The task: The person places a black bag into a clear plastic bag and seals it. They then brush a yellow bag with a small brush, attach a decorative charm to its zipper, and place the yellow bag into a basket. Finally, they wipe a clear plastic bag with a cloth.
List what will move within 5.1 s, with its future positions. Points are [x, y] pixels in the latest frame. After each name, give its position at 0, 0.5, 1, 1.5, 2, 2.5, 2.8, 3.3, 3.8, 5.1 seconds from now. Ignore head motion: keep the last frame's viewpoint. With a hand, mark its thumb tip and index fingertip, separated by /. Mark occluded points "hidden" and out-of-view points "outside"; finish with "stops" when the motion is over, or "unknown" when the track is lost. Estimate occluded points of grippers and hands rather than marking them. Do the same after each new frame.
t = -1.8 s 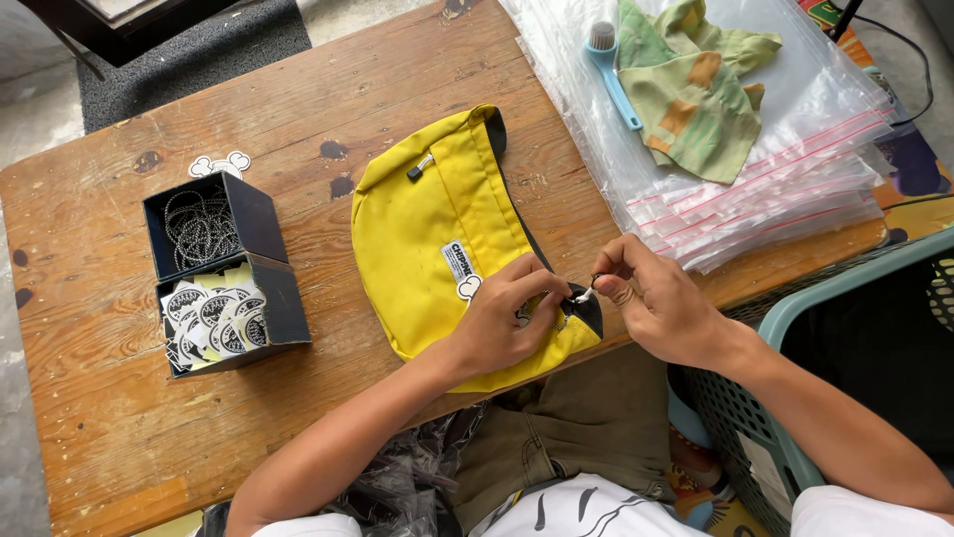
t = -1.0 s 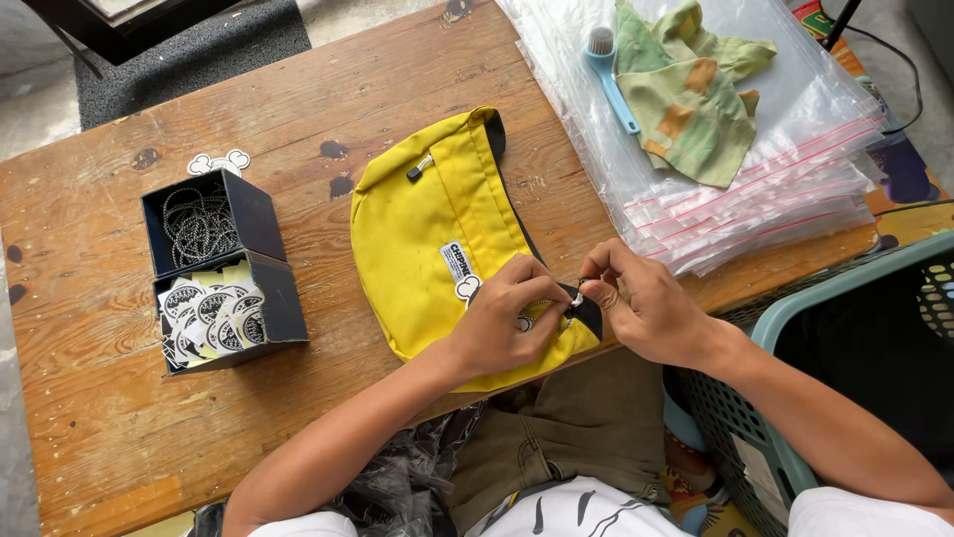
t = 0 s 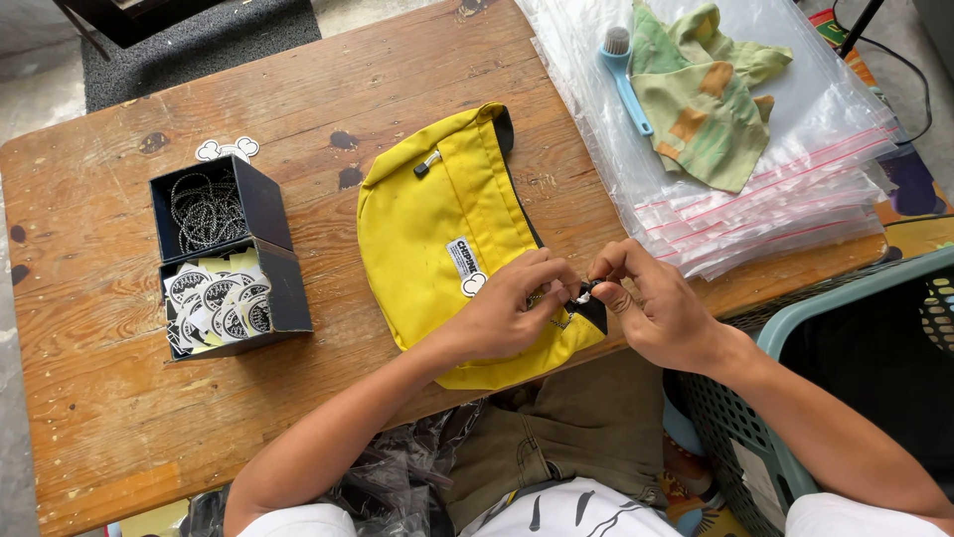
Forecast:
yellow zippered bag: [453, 236] [453, 237] [453, 236] [451, 238] [447, 238] [448, 240] [442, 246] [437, 249] [451, 239] [451, 239]
skull charm on ball chain: [507, 298] [514, 300] [516, 302] [517, 300] [515, 301] [515, 317] [511, 314] [508, 317] [521, 297] [520, 298]
left hand: [565, 291]/[573, 298] [571, 303]/[568, 305] [570, 307]/[575, 307] [576, 293]/[569, 308] [577, 301]/[573, 307] [547, 263]/[578, 268] [511, 240]/[564, 246] [501, 240]/[542, 240] [552, 277]/[557, 270] [572, 293]/[577, 294]
right hand: [598, 281]/[596, 280] [588, 286]/[589, 282] [583, 283]/[585, 278] [582, 304]/[593, 298] [587, 309]/[601, 316] [575, 309]/[581, 312] [559, 311]/[556, 301] [523, 305]/[524, 308] [557, 286]/[553, 279] [576, 284]/[582, 242]

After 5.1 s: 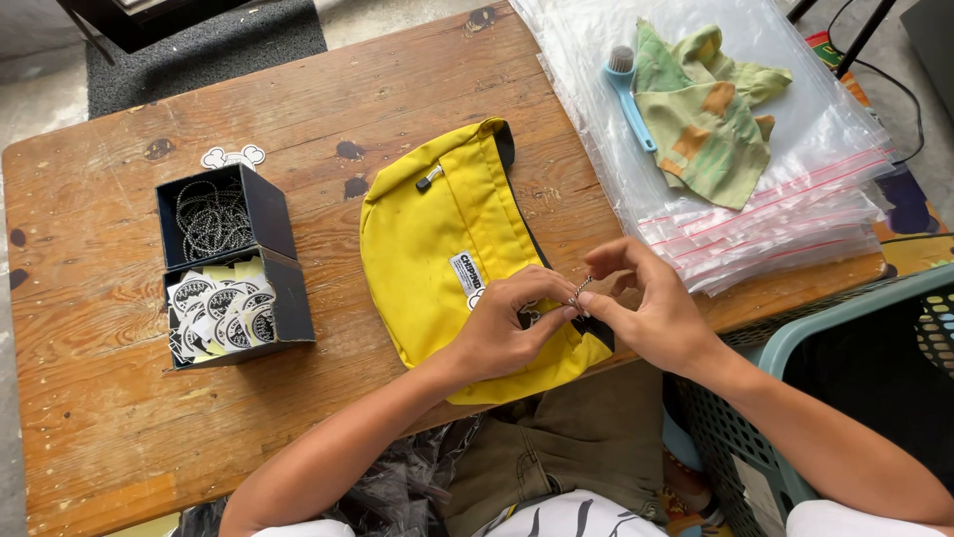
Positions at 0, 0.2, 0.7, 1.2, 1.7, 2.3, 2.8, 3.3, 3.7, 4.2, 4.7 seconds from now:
left hand: [577, 309]/[582, 310] [576, 310]/[583, 311] [569, 298]/[577, 297] [567, 294]/[575, 292] [567, 301]/[573, 305] [563, 298]/[571, 300] [559, 292]/[571, 285] [562, 301]/[580, 289] [555, 291]/[561, 293] [546, 291]/[551, 298] [563, 295]/[567, 292]
right hand: [580, 299]/[586, 258] [581, 296]/[582, 288] [581, 282]/[574, 277] [579, 290]/[575, 279] [577, 296]/[570, 291] [576, 302]/[569, 304] [578, 288]/[577, 293] [574, 290]/[576, 297] [581, 292]/[581, 296] [571, 305]/[580, 314] [577, 291]/[579, 307]

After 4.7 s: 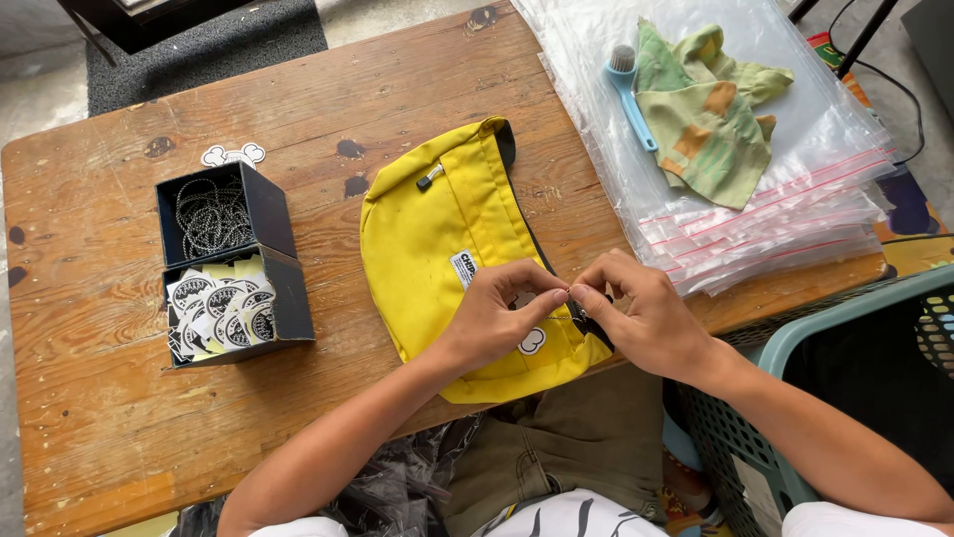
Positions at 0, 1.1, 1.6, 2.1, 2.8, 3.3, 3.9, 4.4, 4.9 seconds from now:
yellow zippered bag: [458, 252] [458, 252] [458, 252] [458, 252] [458, 252] [458, 252] [458, 252] [456, 266] [559, 313]
skull charm on ball chain: [525, 324] [523, 314] [529, 315] [530, 312] [524, 309] [524, 309] [528, 338] [484, 332] [464, 355]
left hand: [565, 294]/[569, 290] [558, 292]/[560, 293] [561, 297]/[557, 299] [560, 302]/[565, 303] [559, 293]/[561, 298] [553, 291]/[558, 296] [523, 333]/[549, 312] [514, 430]/[531, 419] [432, 413]/[429, 405]
right hand: [579, 290]/[581, 305] [566, 294]/[562, 300] [576, 295]/[576, 298] [572, 297]/[570, 298] [580, 290]/[575, 298] [581, 301]/[579, 299] [555, 257]/[563, 249] [453, 169]/[450, 129] [679, 258]/[685, 271]

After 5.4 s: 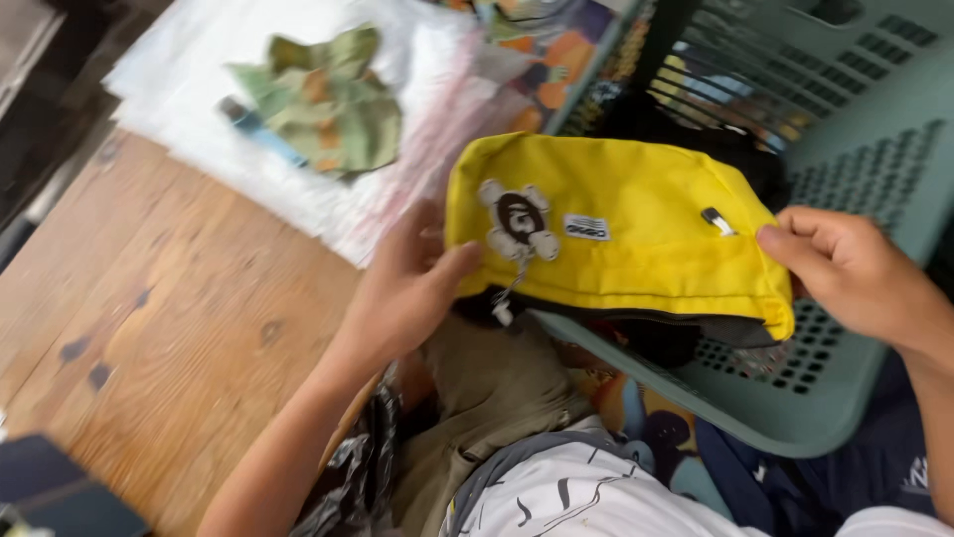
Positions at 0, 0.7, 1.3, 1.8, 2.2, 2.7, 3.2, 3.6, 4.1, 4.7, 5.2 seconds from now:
yellow zippered bag: [619, 234] [643, 273] [589, 280] stops
skull charm on ball chain: [517, 219] [597, 265] [570, 286] [570, 286] [570, 286] [570, 286] hidden hidden hidden hidden hidden
green and orange cloth: [325, 101] [325, 101] [325, 101] [347, 107] [347, 164] [391, 131] [301, 202] [110, 425] [245, 489] [150, 446] [55, 295]
small blue brush: [261, 134] [261, 134] [261, 134] [261, 134] [266, 146] [327, 90] [341, 76] [347, 84] stops
clear plastic zip bag: hidden hidden [317, 120] [317, 120] [306, 108] [307, 117] [180, 315] [182, 339] [194, 327] stops
left hand: [483, 242]/[477, 222] [589, 238]/[577, 225] [354, 228]/[348, 197] [346, 201]/[343, 202] [348, 214]/[351, 214] [276, 277]/[289, 276] [186, 467]/[200, 470] [122, 489]/[74, 457] [184, 467]/[110, 434] [247, 465]/[90, 457] [238, 469]/[109, 448]
right hand: [764, 237]/[781, 275] [717, 309]/[756, 320] [327, 144]/[301, 91] [343, 109]/[344, 91] [286, 175]/[309, 147] [328, 119]/[355, 101] [226, 202]/[246, 157] [125, 432]/[78, 399] [264, 479]/[238, 507] [167, 468]/[153, 463] [34, 316]/[42, 294]

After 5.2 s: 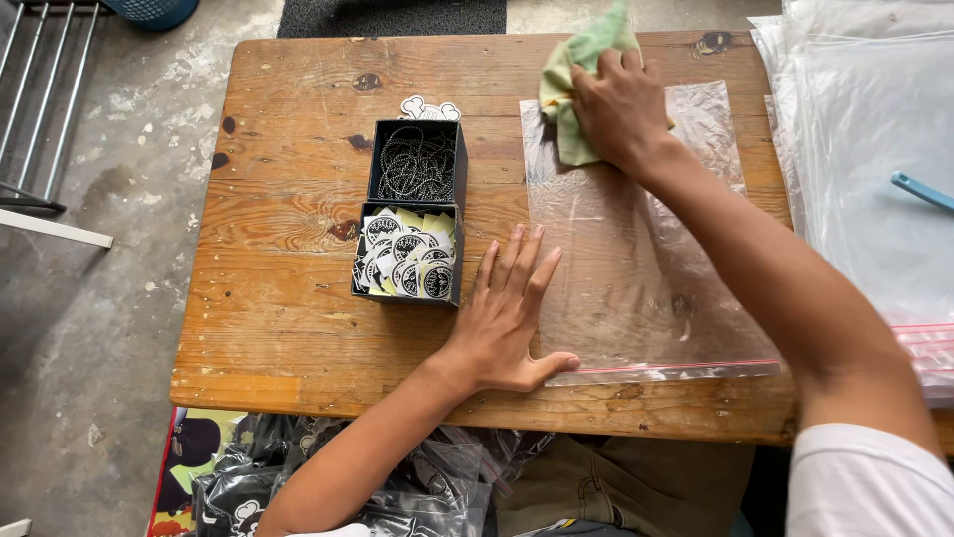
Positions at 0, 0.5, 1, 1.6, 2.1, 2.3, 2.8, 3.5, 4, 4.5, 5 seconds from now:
green and orange cloth: [586, 90] [594, 233] [660, 186] [715, 142] [685, 305] [747, 288] [613, 311] [598, 245] [587, 170] [714, 134] [698, 373]
left hand: [580, 364]/[557, 253] [584, 369]/[568, 270] [582, 371]/[574, 294] [593, 372]/[559, 292] [575, 378]/[556, 292] [582, 368]/[556, 289] [578, 282]/[579, 238] [592, 372]/[561, 237] [593, 342]/[567, 274] [591, 335]/[563, 279] [587, 294]/[576, 248]
right hand: [567, 89]/[578, 77] [568, 249]/[555, 230] [649, 182]/[637, 148] [718, 127]/[713, 95] [658, 304]/[656, 264] [733, 278]/[750, 235] [583, 307]/[570, 276] [575, 259]/[559, 235] [545, 179]/[547, 141] [703, 131]/[718, 105] [665, 384]/[649, 342]

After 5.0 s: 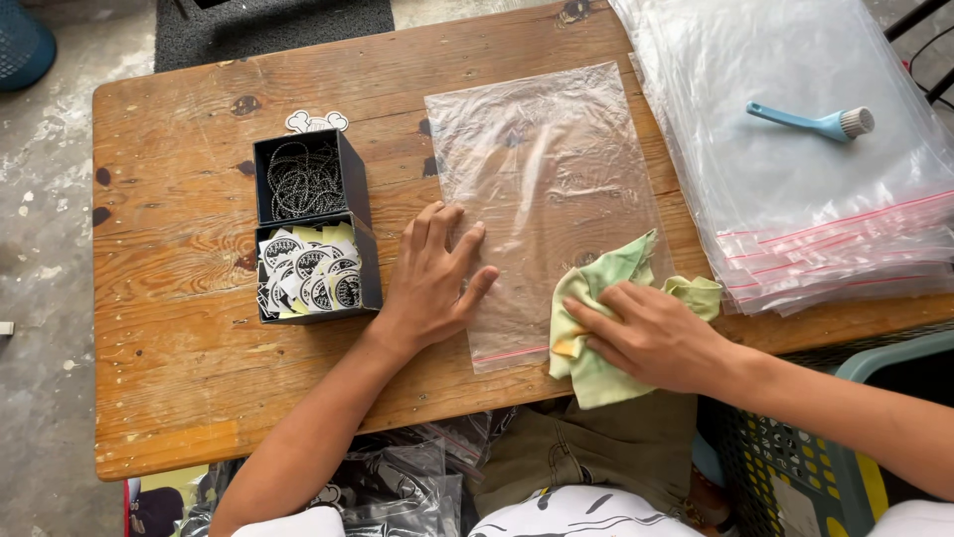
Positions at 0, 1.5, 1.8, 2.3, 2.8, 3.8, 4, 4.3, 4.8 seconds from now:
green and orange cloth: [611, 321] [588, 248] [665, 292] [772, 168] [768, 169] [598, 267] [514, 248] [528, 337] [519, 240]
clear plastic zip bag: [549, 212] [556, 213] [558, 212] [607, 191] [565, 215] [573, 224] [568, 229] [564, 220] [562, 223]
left hand: [496, 270]/[481, 228] [500, 305]/[504, 246] [518, 284]/[508, 279] [493, 170]/[522, 177] [444, 126]/[501, 144] [476, 233]/[469, 190] [459, 247]/[449, 189] [491, 264]/[460, 195] [515, 320]/[452, 201]
right hand: [586, 337]/[564, 302] [556, 253]/[544, 217] [669, 274]/[626, 252] [808, 119]/[776, 114] [801, 111]/[779, 126] [590, 243]/[570, 210] [488, 258]/[476, 236] [506, 356]/[482, 346] [497, 257]/[473, 238]

